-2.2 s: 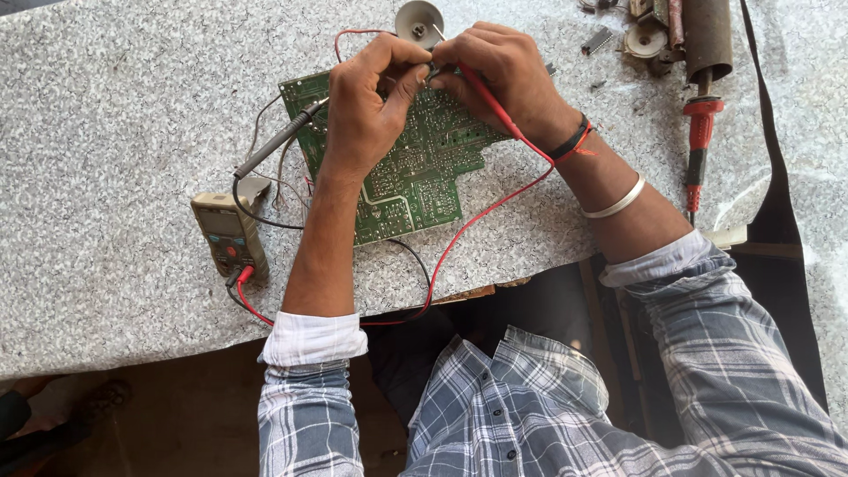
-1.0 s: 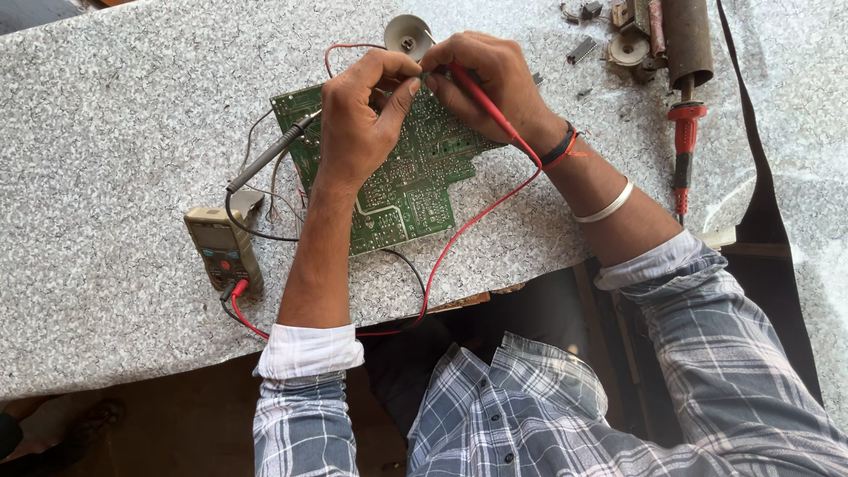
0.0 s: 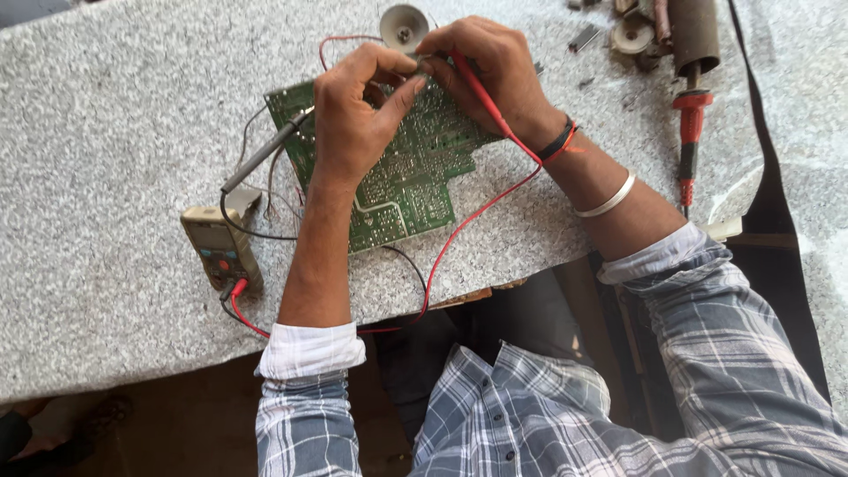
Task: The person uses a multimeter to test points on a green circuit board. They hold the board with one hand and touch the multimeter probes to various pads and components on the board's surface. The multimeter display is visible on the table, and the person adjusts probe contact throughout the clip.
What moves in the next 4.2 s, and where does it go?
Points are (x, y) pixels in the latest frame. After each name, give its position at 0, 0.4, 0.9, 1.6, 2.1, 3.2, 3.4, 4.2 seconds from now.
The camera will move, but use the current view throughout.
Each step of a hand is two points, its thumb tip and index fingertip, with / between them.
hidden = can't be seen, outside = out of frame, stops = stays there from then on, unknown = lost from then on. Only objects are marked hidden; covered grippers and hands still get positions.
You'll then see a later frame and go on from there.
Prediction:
red multimeter probe: (478, 90) (479, 93) (479, 92) (477, 92) (482, 99) (477, 99) (477, 102) (474, 107)
left hand: (421, 79)/(410, 70) (426, 85)/(413, 67) (426, 87)/(414, 68) (426, 88)/(413, 71) (428, 90)/(416, 72) (429, 89)/(414, 72) (430, 95)/(414, 80) (424, 74)/(415, 70)
right hand: (427, 67)/(428, 48) (425, 79)/(430, 57) (424, 83)/(429, 61) (421, 82)/(426, 58) (425, 83)/(430, 60) (424, 85)/(424, 56) (426, 84)/(421, 57) (431, 93)/(429, 73)

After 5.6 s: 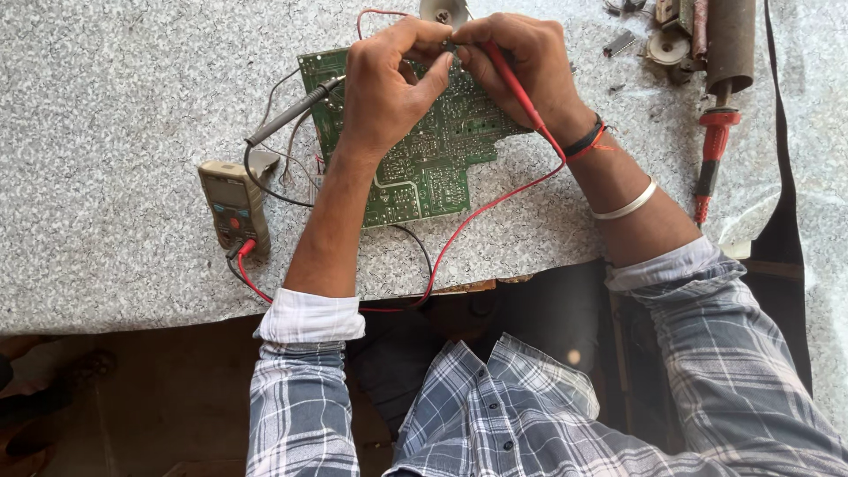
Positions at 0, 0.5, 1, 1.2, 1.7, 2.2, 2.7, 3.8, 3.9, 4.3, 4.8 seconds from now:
red multimeter probe: (510, 80) (507, 80) (496, 87) (497, 85) (509, 83) (511, 80) (513, 76) (509, 82) (514, 75) (518, 78) (496, 102)
small black electronic component: (449, 45) (447, 41) (445, 43) (445, 45) (448, 40) (451, 43) (454, 47) hidden hidden hidden (443, 68)
left hand: (448, 55)/(448, 35) (444, 51)/(445, 28) (444, 51)/(445, 34) (443, 53)/(442, 35) (440, 48)/(443, 37) (447, 38)/(446, 25) (452, 51)/(453, 36) (453, 73)/(443, 58) (456, 78)/(446, 63) (456, 81)/(446, 70) (447, 72)/(433, 73)
right hand: (460, 51)/(462, 36) (461, 59)/(459, 37) (464, 60)/(461, 42) (464, 58)/(461, 43) (467, 51)/(463, 41) (461, 54)/(462, 32) (463, 53)/(469, 37) (465, 66)/(465, 49) (470, 68)/(466, 54) (471, 74)/(470, 60) (454, 70)/(454, 51)

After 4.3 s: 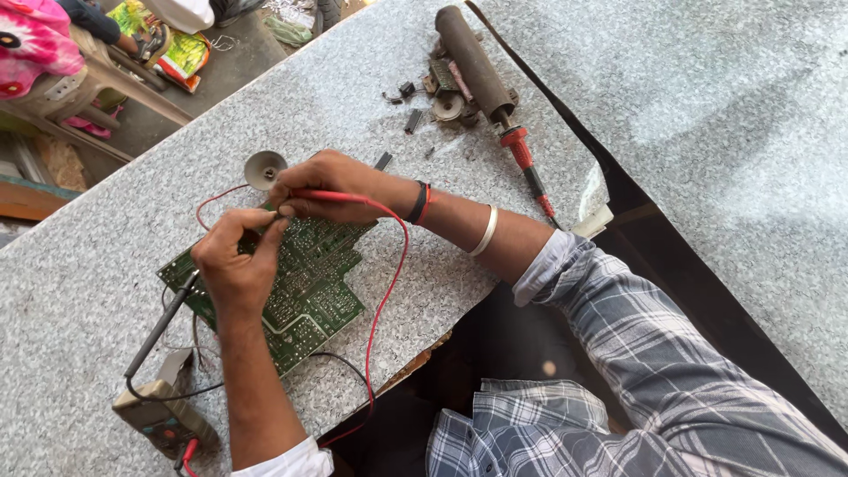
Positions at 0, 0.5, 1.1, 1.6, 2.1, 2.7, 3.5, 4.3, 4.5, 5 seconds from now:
red multimeter probe: (327, 196) (321, 222) (316, 224) (326, 199) (323, 214) (320, 188) (327, 203) (319, 188) (274, 176) (292, 202)
left hand: (286, 220)/(271, 218) (272, 219)/(261, 227) (272, 221)/(261, 237) (276, 221)/(262, 229) (275, 226)/(260, 241) (275, 216)/(259, 221) (280, 207)/(271, 211) (268, 197)/(263, 200) (216, 191)/(215, 198) (229, 191)/(233, 206)
right hand: (284, 216)/(280, 205) (270, 219)/(263, 206) (270, 219)/(268, 207) (276, 214)/(285, 206) (274, 223)/(277, 212) (272, 205)/(280, 203) (287, 205)/(284, 193) (271, 187)/(274, 183) (226, 180)/(232, 175) (245, 198)/(242, 190)

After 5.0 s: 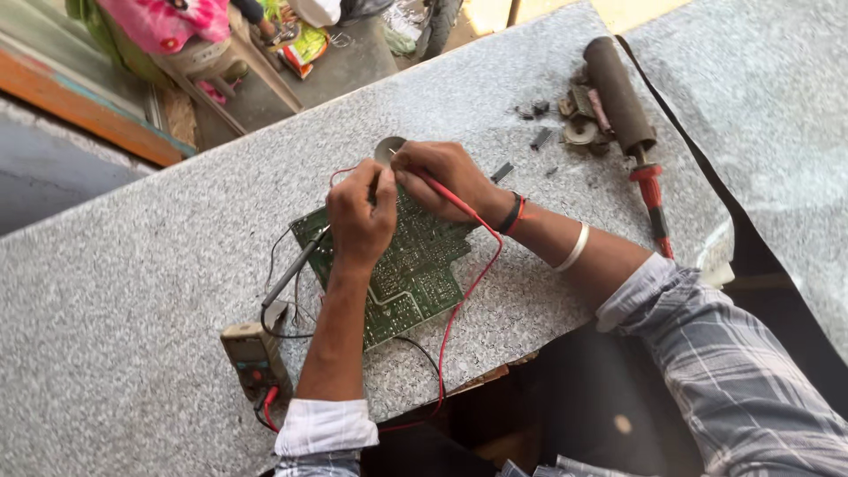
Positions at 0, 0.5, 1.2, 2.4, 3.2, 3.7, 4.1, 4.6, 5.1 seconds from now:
red multimeter probe: (441, 189) (443, 185) (449, 171) (453, 157) (450, 157) (444, 159) (517, 126) (484, 141) (477, 143)
left hand: (387, 167)/(384, 182) (388, 160)/(382, 182) (397, 162)/(388, 165) (373, 157)/(383, 171) (377, 161)/(385, 166) (385, 156)/(387, 169) (382, 160)/(387, 163) (384, 159)/(388, 158) (387, 160)/(390, 166)
right hand: (402, 176)/(400, 168) (399, 172)/(400, 169) (400, 157)/(405, 159) (403, 155)/(398, 159) (401, 157)/(396, 161) (395, 164)/(398, 162) (452, 108)/(438, 138) (440, 155)/(433, 162) (438, 158)/(430, 169)

